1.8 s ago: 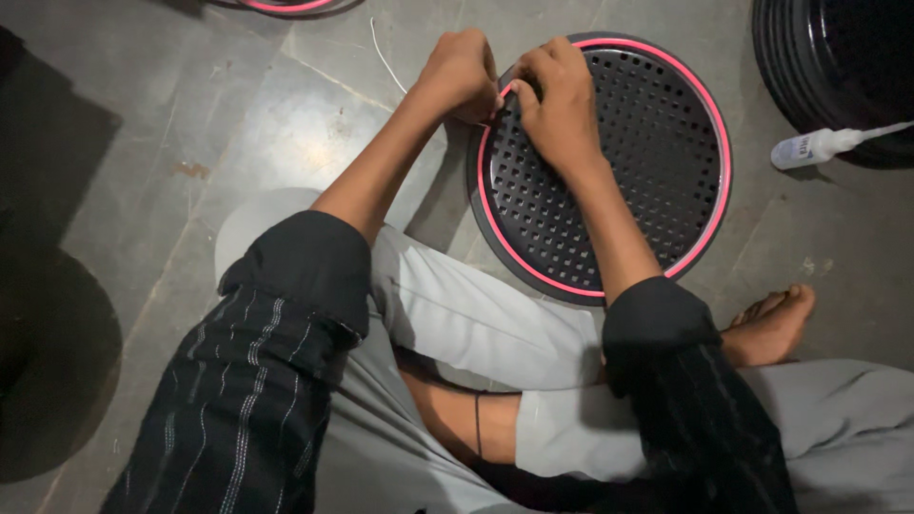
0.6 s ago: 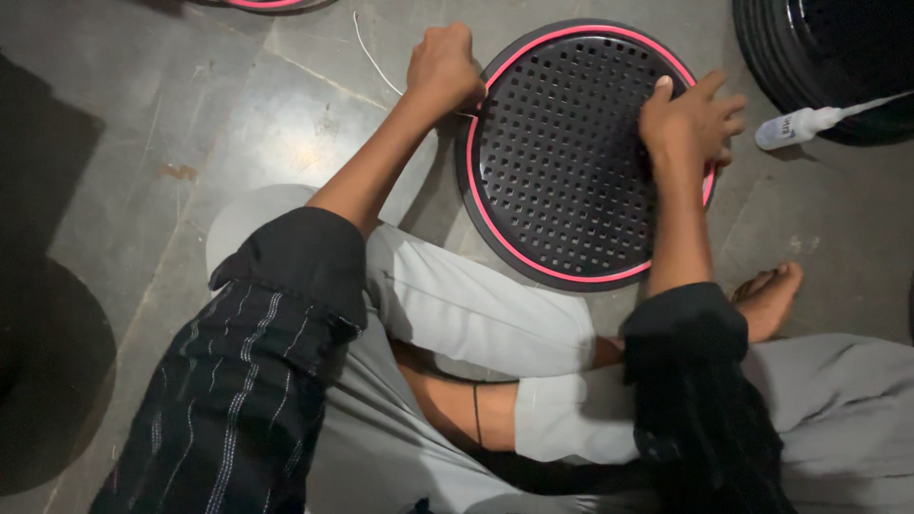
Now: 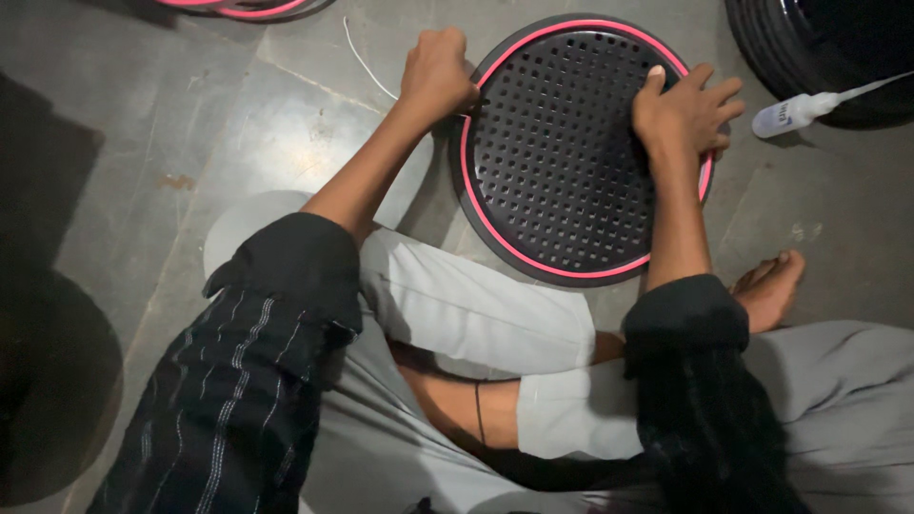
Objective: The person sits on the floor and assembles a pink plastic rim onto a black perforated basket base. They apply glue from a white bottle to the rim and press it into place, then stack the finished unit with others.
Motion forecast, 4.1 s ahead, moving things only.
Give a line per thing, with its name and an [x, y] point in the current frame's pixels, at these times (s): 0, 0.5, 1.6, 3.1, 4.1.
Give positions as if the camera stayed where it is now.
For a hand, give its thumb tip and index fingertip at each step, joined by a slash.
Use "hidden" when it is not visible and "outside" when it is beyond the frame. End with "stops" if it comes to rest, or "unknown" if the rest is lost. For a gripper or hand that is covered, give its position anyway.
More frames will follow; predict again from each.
black perforated disc with pink rim: [584, 148] [583, 151] [588, 141] [616, 116] [599, 131]
left hand: [470, 88]/[454, 55] [468, 86]/[451, 58] [476, 95]/[450, 69] [499, 59]/[484, 56] [467, 59]/[468, 67]
right hand: [656, 74]/[703, 73] [713, 41]/[708, 54] [728, 113]/[728, 134] [781, 108]/[721, 104] [735, 116]/[722, 119]

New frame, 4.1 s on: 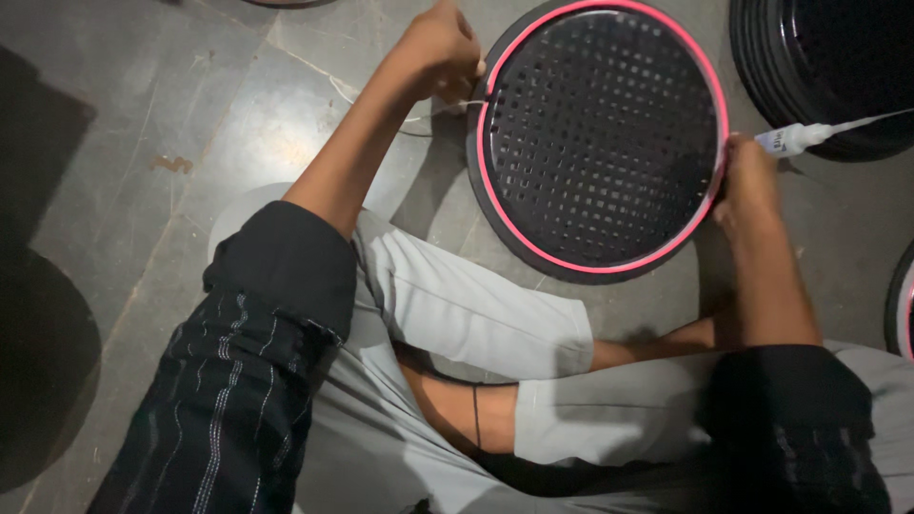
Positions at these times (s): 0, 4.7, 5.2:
black perforated disc with pink rim: [600, 138] [579, 151] [580, 152]
right hand: [735, 133]/[722, 135] [498, 138]/[504, 136] [497, 139]/[505, 137]

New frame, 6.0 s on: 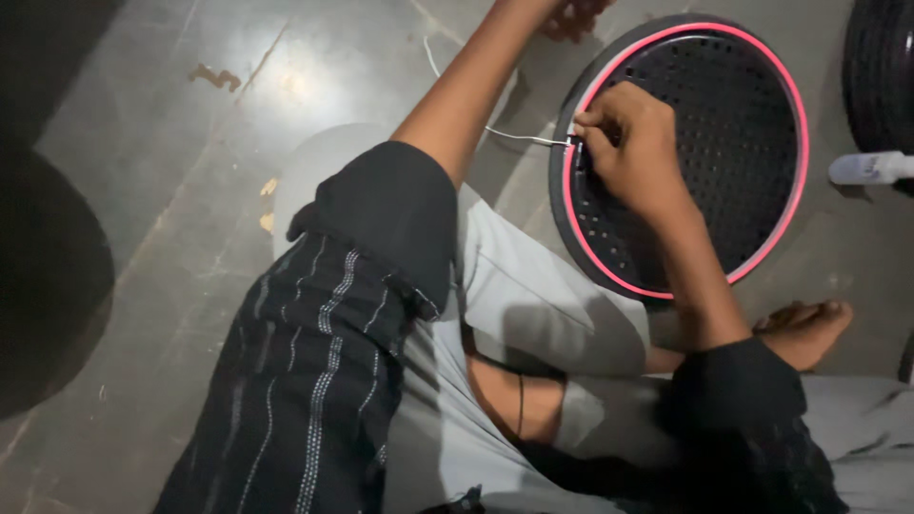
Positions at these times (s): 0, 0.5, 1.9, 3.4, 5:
black perforated disc with pink rim: [681, 157] [697, 163] [693, 168] [696, 173] [691, 177]
left hand: outside/[595, 14] [578, 16]/[571, 29] [595, 79]/[567, 65] [594, 81]/[570, 66] unknown
right hand: [581, 124]/[593, 122] [594, 125]/[596, 120] [590, 124]/[595, 121] [587, 128]/[594, 122] [583, 142]/[581, 137]

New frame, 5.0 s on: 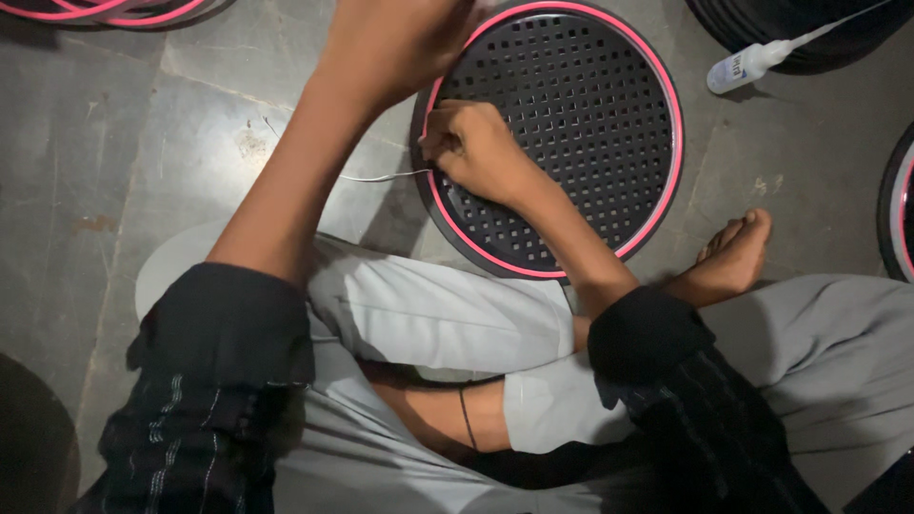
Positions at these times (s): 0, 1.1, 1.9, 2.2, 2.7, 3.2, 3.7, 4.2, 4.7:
white glue bottle with long nozzle: [745, 66] [745, 66] [745, 66] [745, 66] [745, 66] [745, 66] [745, 66] [745, 66] [731, 47]
right hand: [436, 147]/[432, 144] [433, 138]/[435, 129] [433, 137]/[438, 128] [441, 136]/[438, 129] [443, 128]/[439, 123] [446, 128]/[439, 121] [446, 129]/[443, 120] [744, 120]/[769, 111] [692, 57]/[707, 32]

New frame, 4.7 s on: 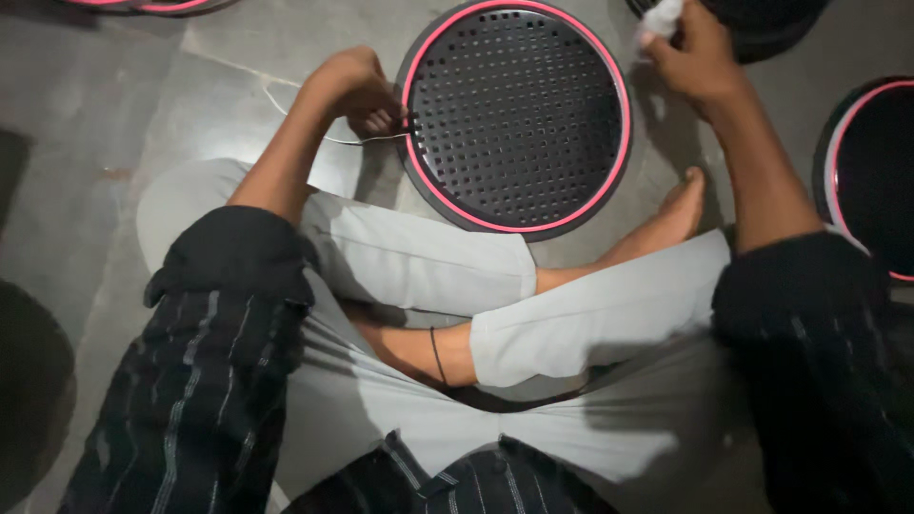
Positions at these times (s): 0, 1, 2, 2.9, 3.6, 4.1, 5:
black perforated disc with pink rim: [514, 117] [512, 122] [515, 121] [511, 115] [514, 112] [530, 117] [482, 37]
white glue bottle with long nozzle: [660, 20] [515, 119] [496, 157] [510, 170] [545, 171] [569, 165] [579, 162]
left hand: [399, 113]/[378, 110] [371, 87]/[361, 89] [404, 116]/[401, 111] [399, 110]/[391, 103] [424, 33]/[414, 28] [448, 11]/[463, 44] [462, 84]/[449, 78]
right hand: [642, 43]/[654, 21] [515, 131]/[521, 97] [507, 171]/[506, 138] [522, 180]/[516, 156] [554, 172]/[556, 153] [578, 158]/[580, 147] [583, 171]/[586, 146]

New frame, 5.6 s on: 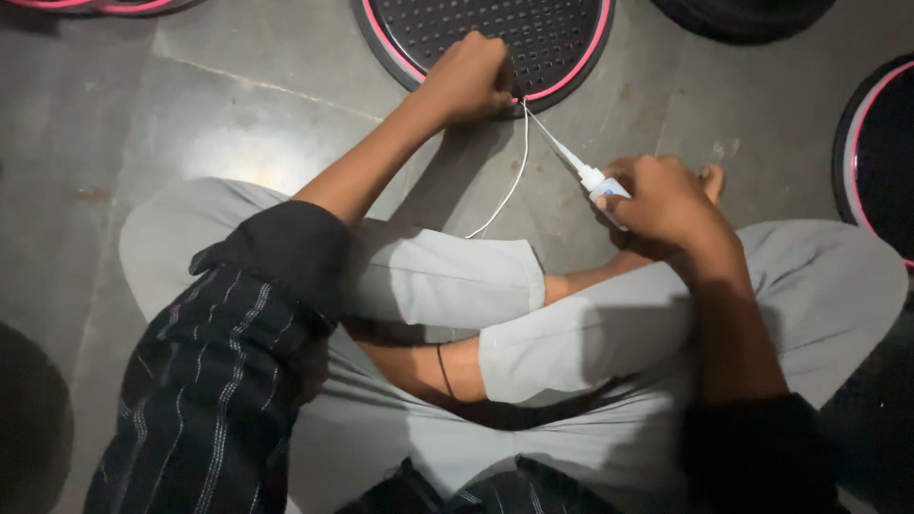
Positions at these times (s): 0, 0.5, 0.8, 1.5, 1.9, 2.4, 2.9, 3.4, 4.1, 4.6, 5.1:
white glue bottle with long nozzle: [608, 196] [600, 187] [605, 178] [608, 157] [609, 156] [614, 156] [669, 118] [639, 60] stops
right hand: [607, 204]/[609, 190] [598, 196]/[597, 179] [596, 186]/[597, 171] [599, 163]/[607, 138] [599, 160]/[607, 136] [606, 159]/[613, 135] [667, 116]/[685, 89] [640, 60]/[663, 37] [624, 103]/[638, 91] [560, 91]/[564, 99] [567, 83]/[561, 87]

